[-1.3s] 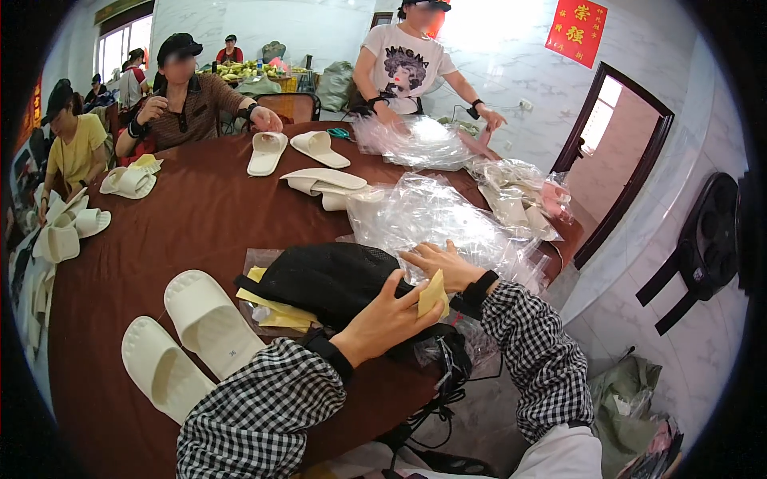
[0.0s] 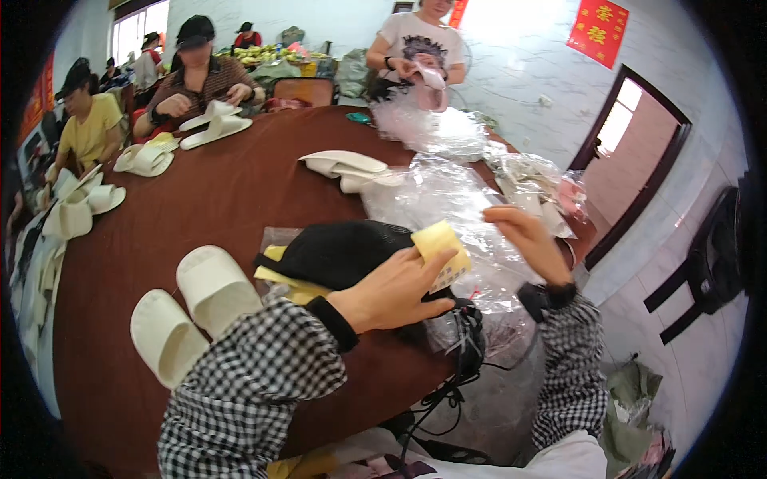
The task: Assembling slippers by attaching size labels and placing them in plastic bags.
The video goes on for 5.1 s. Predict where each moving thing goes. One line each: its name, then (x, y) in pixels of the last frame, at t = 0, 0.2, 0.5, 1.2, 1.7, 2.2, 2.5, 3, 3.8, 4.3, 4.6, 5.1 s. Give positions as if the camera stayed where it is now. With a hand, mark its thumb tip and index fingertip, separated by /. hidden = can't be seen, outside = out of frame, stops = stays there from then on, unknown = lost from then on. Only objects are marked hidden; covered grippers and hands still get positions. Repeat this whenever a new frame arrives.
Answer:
yellow sheet of size stickers: (441, 254) (333, 217) (163, 244) (190, 255) (188, 262) stops
small round size 45 sticker: hidden hidden (219, 393) (219, 393) (219, 393) (219, 393) (219, 393) (221, 393) (261, 324) (272, 330) (273, 330) hidden
left hand: (448, 304)/(456, 251) (336, 241)/(340, 213) (173, 256)/(185, 244) (223, 316)/(214, 257) (224, 318)/(211, 263) (229, 313)/(213, 258) (230, 315)/(215, 260) (230, 313)/(214, 259) (228, 317)/(214, 260) stops
right hand: (500, 232)/(488, 217) (518, 274)/(500, 256) (324, 367)/(302, 348) (272, 331)/(254, 325) (253, 337)/(242, 332) (236, 390)/(229, 386) (231, 386)/(230, 380) (232, 386)/(228, 377) (268, 318)/(271, 313) (280, 324)/(279, 316) (279, 324)/(278, 315) (277, 331)/(278, 317)

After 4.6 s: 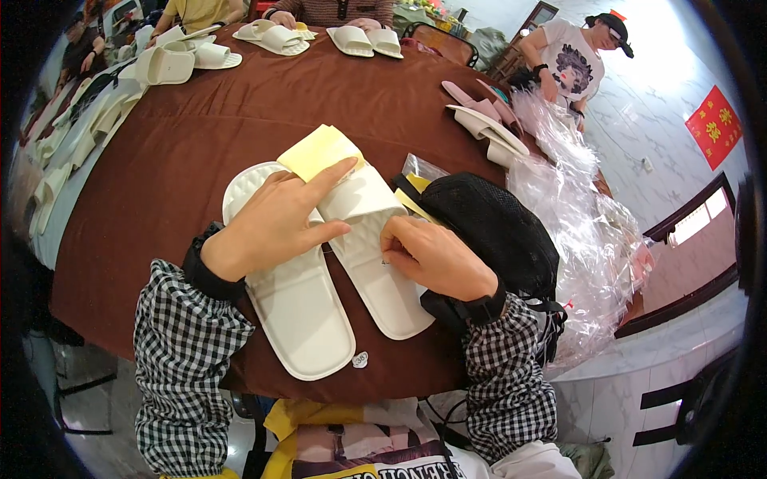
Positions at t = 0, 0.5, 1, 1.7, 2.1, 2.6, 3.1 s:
yellow sheet of size stickers: (321, 156) (319, 156) (317, 156) (320, 158) (325, 166) (343, 206) (336, 210)
small round size 38 sticker: hidden hidden hidden hidden (420, 211) (393, 216) (363, 222)
left hand: (343, 227)/(352, 160) (336, 232)/(352, 161) (331, 230)/(347, 162) (326, 222)/(353, 159) (326, 200)/(347, 169) (341, 222)/(354, 191) (345, 218)/(346, 209)
right hand: (392, 256)/(394, 247) (387, 263)/(393, 249) (378, 256)/(388, 246) (379, 253)/(386, 245) (388, 216)/(397, 201) (378, 227)/(380, 208) (378, 229)/(383, 216)

